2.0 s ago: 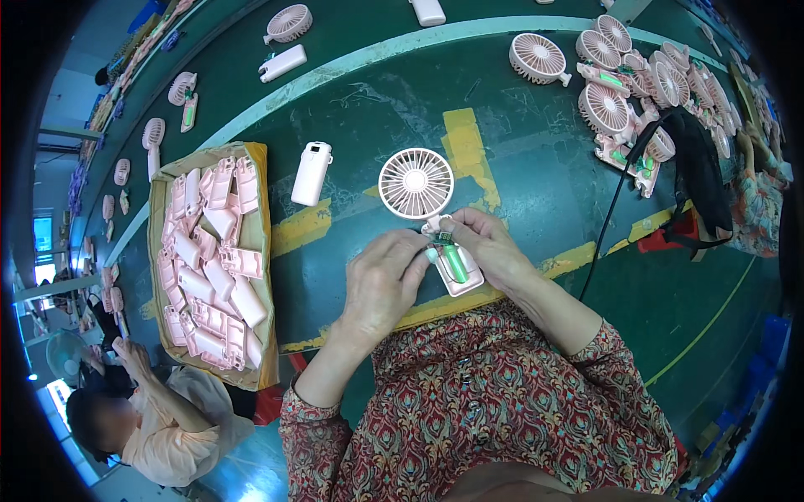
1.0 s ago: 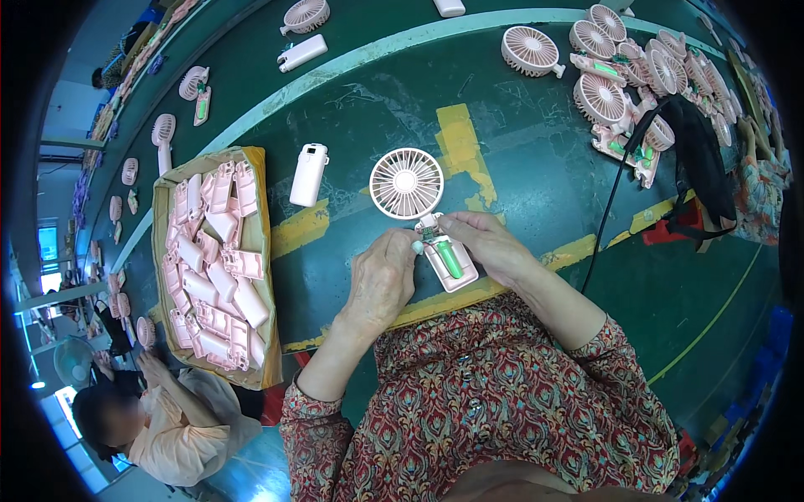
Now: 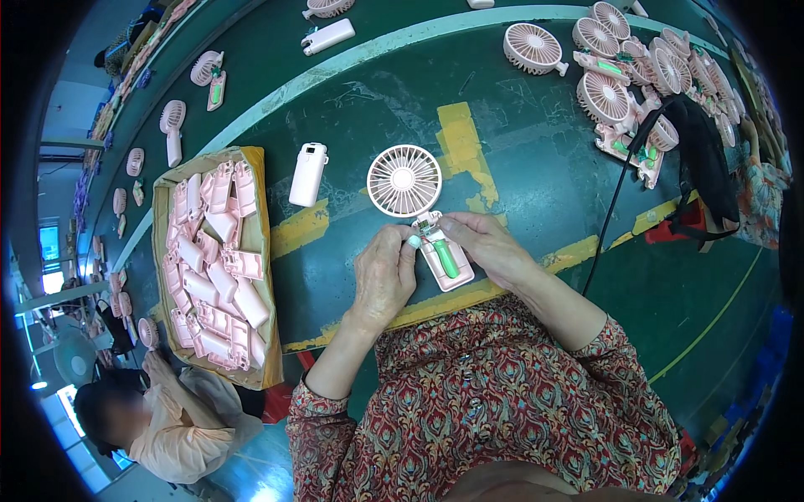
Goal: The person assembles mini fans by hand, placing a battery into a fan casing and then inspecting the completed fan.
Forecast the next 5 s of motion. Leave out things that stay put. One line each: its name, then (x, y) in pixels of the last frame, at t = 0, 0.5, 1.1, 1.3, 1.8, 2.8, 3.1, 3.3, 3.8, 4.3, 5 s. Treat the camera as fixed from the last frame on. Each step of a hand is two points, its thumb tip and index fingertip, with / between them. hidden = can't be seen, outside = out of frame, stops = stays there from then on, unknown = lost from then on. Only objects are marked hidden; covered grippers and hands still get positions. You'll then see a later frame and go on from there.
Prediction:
pink handle cover: (308, 174) (308, 174) (308, 174) (308, 174) (308, 174) (308, 174) (308, 174) (309, 171) (380, 239) (424, 250) (422, 253)
left hand: (410, 241)/(410, 236) (411, 244)/(412, 237) (410, 243)/(408, 236) (408, 245)/(407, 239) (407, 246)/(406, 239) (419, 262)/(432, 226) (380, 226)/(378, 196) (326, 190)/(298, 167) (385, 258)/(368, 240) (432, 271)/(398, 237) (435, 277)/(399, 240)
right hand: (442, 218)/(426, 224) (434, 247)/(422, 228) (434, 247)/(420, 229) (433, 247)/(419, 231) (432, 247)/(419, 233) (437, 242)/(421, 230) (442, 224)/(425, 227) (442, 229)/(425, 226) (442, 223)/(428, 220) (437, 235)/(423, 221) (433, 243)/(419, 220)

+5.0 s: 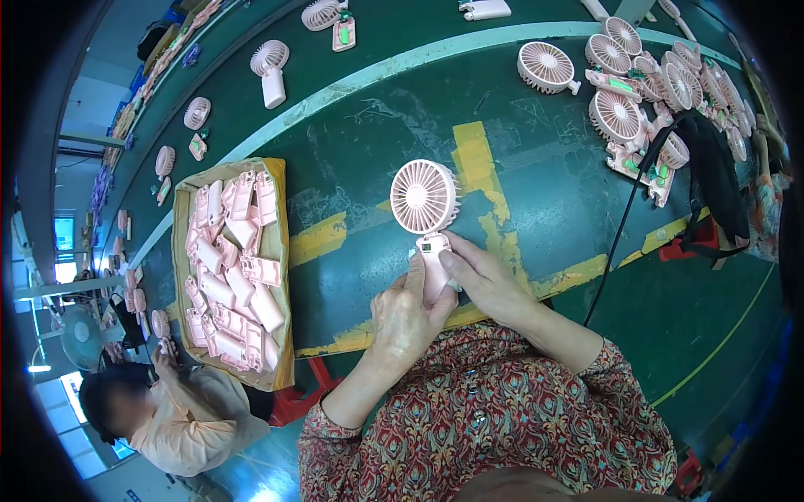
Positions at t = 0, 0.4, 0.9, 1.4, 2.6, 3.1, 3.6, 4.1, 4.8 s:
pink mini fan with green battery: (430, 231) (434, 226) (449, 227) (451, 212) (341, 19) stops
pink handle cover: (435, 267) (441, 264) (445, 269) (444, 251) (348, 34) stops
pink mini fan with green battery: (330, 21) (330, 21) (330, 21) (330, 21) outside (410, 25) (416, 215) (414, 260) (403, 273)
left hand: (447, 290)/(413, 254) (455, 284)/(429, 260) (464, 284)/(453, 269) (460, 269)/(455, 264) (431, 18)/(406, 5) (414, 79)/(411, 63) (404, 254)/(396, 238) (414, 194)/(378, 162) (380, 222)/(402, 206)
right hand: (446, 258)/(434, 235) (452, 247)/(440, 230) (459, 258)/(449, 224) (455, 236)/(447, 216) (421, 199)/(414, 188) (433, 174)/(427, 161) (448, 234)/(433, 241) (453, 266)/(446, 274) (433, 280)/(429, 283)

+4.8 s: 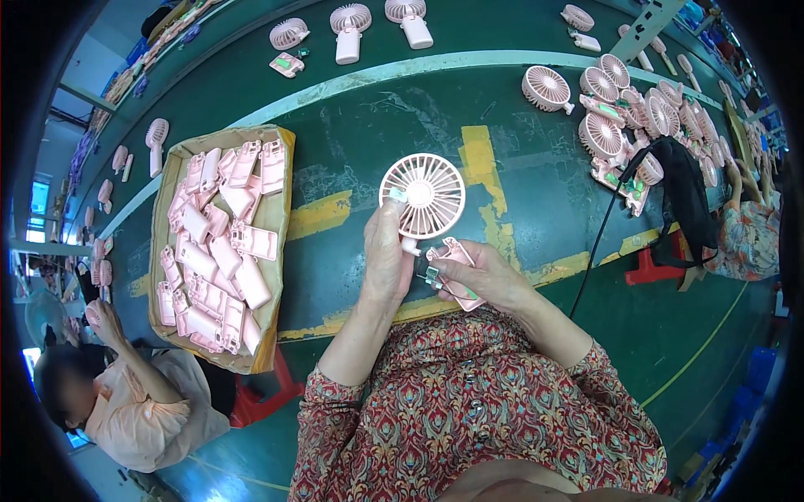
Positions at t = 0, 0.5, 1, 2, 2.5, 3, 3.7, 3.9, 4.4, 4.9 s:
pink mini fan with green battery: (432, 230) (436, 221) (449, 214) (455, 204) (455, 205) (457, 205) (453, 205) (453, 204) (449, 203) (439, 213)
left hand: (394, 197)/(413, 188) (409, 211)/(415, 200) (426, 226)/(399, 196) (433, 244)/(435, 227) (426, 244)/(428, 238) (430, 241)/(431, 237) (429, 243)/(433, 233) (430, 253)/(444, 227) (435, 259)/(450, 233) (448, 253)/(456, 227)
right hand: (436, 260)/(429, 266) (446, 249)/(434, 246) (456, 231)/(445, 243) (464, 220)/(447, 232) (461, 217)/(442, 228) (459, 223)/(440, 231) (458, 226)/(439, 234) (458, 228)/(441, 233) (451, 249)/(441, 237) (461, 236)/(449, 229)

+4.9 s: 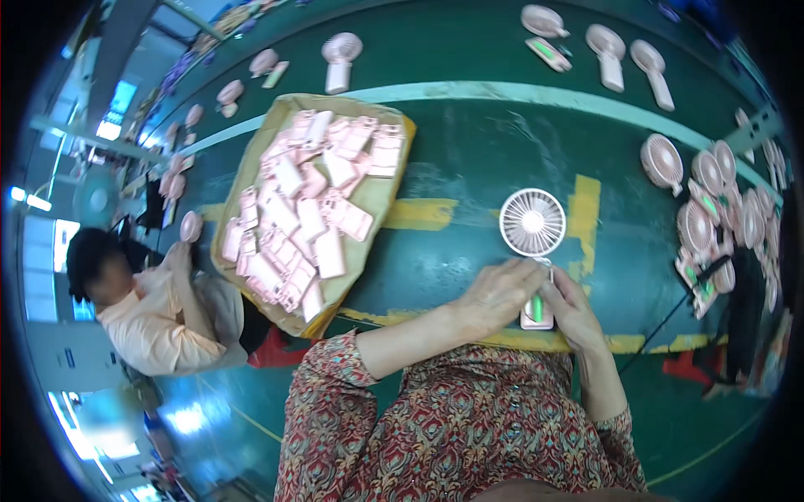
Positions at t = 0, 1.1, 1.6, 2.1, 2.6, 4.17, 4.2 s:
pink handle cover: hidden (413, 169) (480, 265) (515, 284) (521, 288) (497, 273) (498, 273)
left hand: (525, 291)/(541, 270) (382, 193)/(384, 173) (466, 288)/(460, 252) (513, 311)/(499, 261) (518, 313)/(507, 267) (500, 304)/(483, 254) (501, 303)/(483, 254)
right hand: (542, 279)/(533, 267) (539, 266)/(525, 264) (547, 262)/(532, 261) (547, 270)/(531, 257) (532, 293)/(523, 258) (548, 263)/(534, 264) (548, 263)/(534, 265)

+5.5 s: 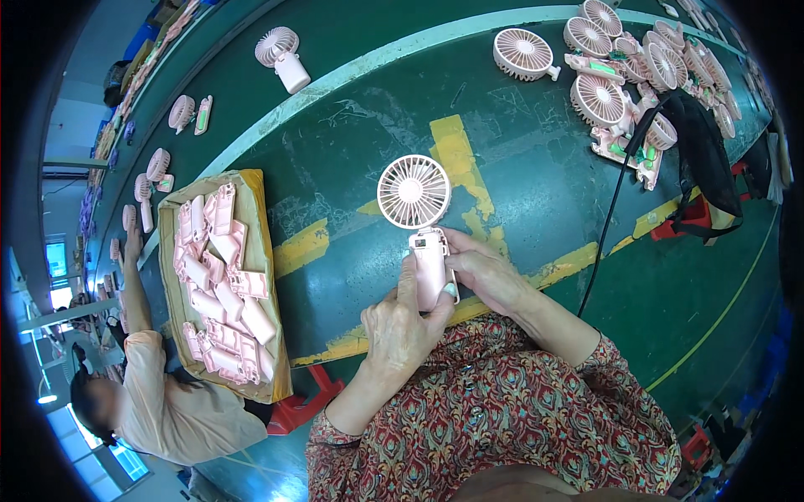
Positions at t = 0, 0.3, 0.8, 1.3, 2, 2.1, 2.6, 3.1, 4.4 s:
pink mini fan with green battery: (421, 226) (421, 226) (415, 228) (410, 232) (408, 233) (408, 233) (420, 239) (383, 162) (327, 14)
pink handle cover: (430, 267) (429, 267) (426, 268) (423, 270) (417, 272) (417, 273) (423, 280) (381, 206) (325, 34)
pink mini fan with green battery: (190, 114) (190, 114) (190, 114) (190, 114) (190, 114) (190, 114) (190, 114) (190, 114) (260, 79)
left hand: (442, 294)/(406, 257) (443, 294)/(407, 256) (439, 296)/(406, 258) (444, 299)/(408, 261) (445, 281)/(424, 263) (442, 277)/(443, 273) (451, 287)/(444, 279) (406, 226)/(410, 221) (317, 121)/(307, 118)
right hand: (443, 263)/(420, 234) (445, 264)/(421, 233) (443, 265)/(420, 234) (439, 275)/(419, 232) (438, 253)/(424, 229) (441, 250)/(425, 228) (442, 256)/(429, 234) (415, 188)/(404, 177) (403, 178)/(399, 168)

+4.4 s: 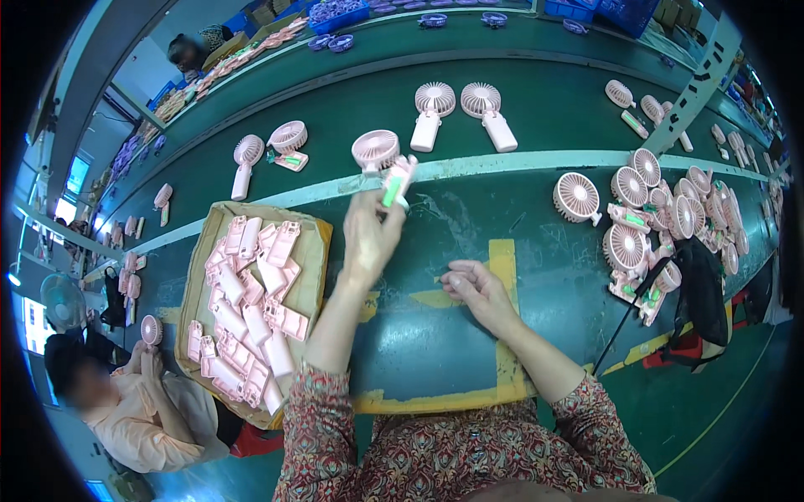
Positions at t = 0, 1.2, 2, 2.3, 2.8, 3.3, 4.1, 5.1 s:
pink mini fan with green battery: (387, 164) (448, 374) (449, 368) (462, 352) (461, 351) (462, 346) stops
left hand: (397, 205)/(388, 198) (427, 324)/(426, 298) (437, 332)/(419, 299) (450, 366)/(454, 347) (443, 359)/(444, 354) (440, 358)/(438, 353) stops
right hand: (453, 279)/(450, 268) (458, 368)/(454, 370) (459, 363)/(446, 365) (465, 346)/(453, 349) (468, 347)/(453, 350) (476, 335)/(452, 342) (472, 341)/(451, 345) (470, 343)/(450, 348)

